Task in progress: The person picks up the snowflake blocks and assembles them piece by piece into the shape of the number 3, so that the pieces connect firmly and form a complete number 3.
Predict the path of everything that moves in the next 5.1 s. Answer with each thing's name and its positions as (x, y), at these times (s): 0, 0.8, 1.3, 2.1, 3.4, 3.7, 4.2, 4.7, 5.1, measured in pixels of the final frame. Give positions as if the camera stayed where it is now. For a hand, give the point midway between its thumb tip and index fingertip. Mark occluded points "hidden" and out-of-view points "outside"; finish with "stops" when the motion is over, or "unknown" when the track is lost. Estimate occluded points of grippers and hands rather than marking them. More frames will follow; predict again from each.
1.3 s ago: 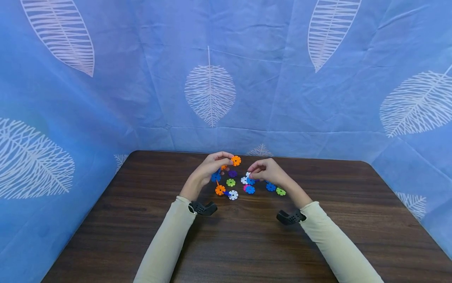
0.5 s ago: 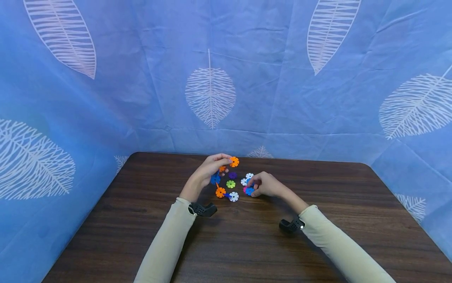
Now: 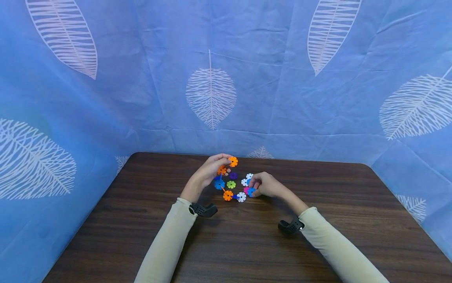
blue snowflake block: (251, 192) (247, 165) (243, 164) stops
right hand: (257, 192) (252, 165) (249, 164) (247, 165) stops

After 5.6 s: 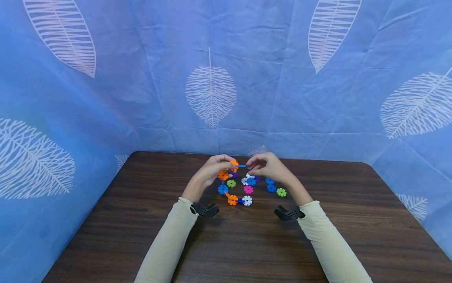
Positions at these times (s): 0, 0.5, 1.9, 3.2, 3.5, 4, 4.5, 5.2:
lime green snowflake block: (281, 192) (281, 192) (280, 193) (253, 166) (251, 166) stops
right hand: (253, 170) (276, 185) (282, 193) (258, 163) (257, 164) stops

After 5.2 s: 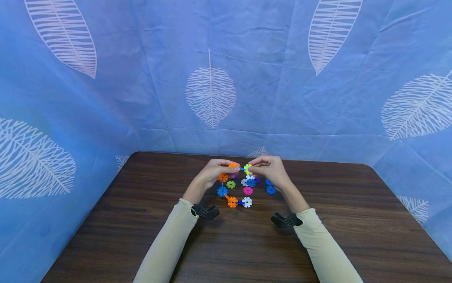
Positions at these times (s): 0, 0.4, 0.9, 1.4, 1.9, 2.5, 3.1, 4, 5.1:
blue snowflake block: (271, 190) (271, 190) (271, 190) (271, 190) (271, 190) (271, 190) (271, 190) (270, 190) (260, 180)
right hand: (254, 166) (254, 166) (253, 165) (252, 166) (251, 168) (266, 175) (274, 187) (272, 190) (264, 177)

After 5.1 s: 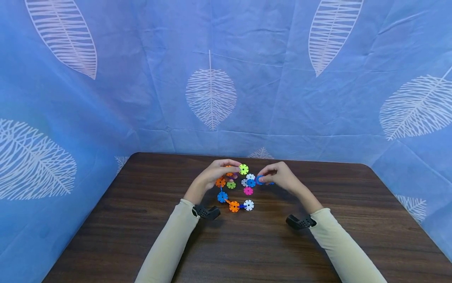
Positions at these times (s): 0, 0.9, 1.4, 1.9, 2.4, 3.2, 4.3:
blue snowflake block: (260, 180) (251, 167) (249, 167) (247, 171) stops
right hand: (264, 178) (257, 166) (255, 168) (252, 170) stops

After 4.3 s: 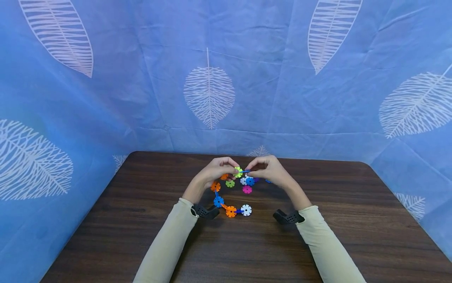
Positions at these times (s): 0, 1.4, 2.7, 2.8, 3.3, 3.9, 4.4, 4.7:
pink snowflake block: (247, 189) (247, 190) (252, 174) stops
right hand: (252, 172) (250, 190) (255, 171) stops

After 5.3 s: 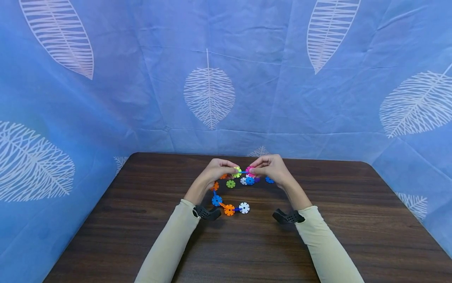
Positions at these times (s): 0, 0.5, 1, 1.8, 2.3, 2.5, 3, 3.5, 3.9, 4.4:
multicolored snowflake block chain: (217, 200) (218, 200) (216, 200) (214, 193) (216, 188) (219, 190) (218, 188) (214, 173) (210, 169) (215, 166)
blue snowflake block: hidden hidden hidden (228, 168) (233, 165) (233, 165) (232, 166) (235, 169) (239, 170) (242, 172)
lime green snowflake block: (237, 171) (236, 169) (235, 172) (235, 168) (239, 166) (240, 165) (238, 168) (240, 174) (241, 176) (244, 179)
blue snowflake block: (244, 172) (242, 169) (242, 172) (243, 169) (247, 168) (247, 167) (245, 172) (244, 179) (244, 183) (245, 187)
pink snowflake block: (250, 171) (249, 168) (249, 172) (250, 170) (253, 170) (253, 169) (251, 175) (249, 186) (247, 189) (246, 193)
left hand: (244, 170) (243, 168) (242, 169) (234, 155) (235, 161) (239, 169) (241, 170) (243, 173) (245, 174) (247, 177)
right hand: (255, 168) (254, 165) (253, 168) (254, 167) (257, 167) (258, 166) (256, 172) (254, 184) (253, 189) (267, 177)

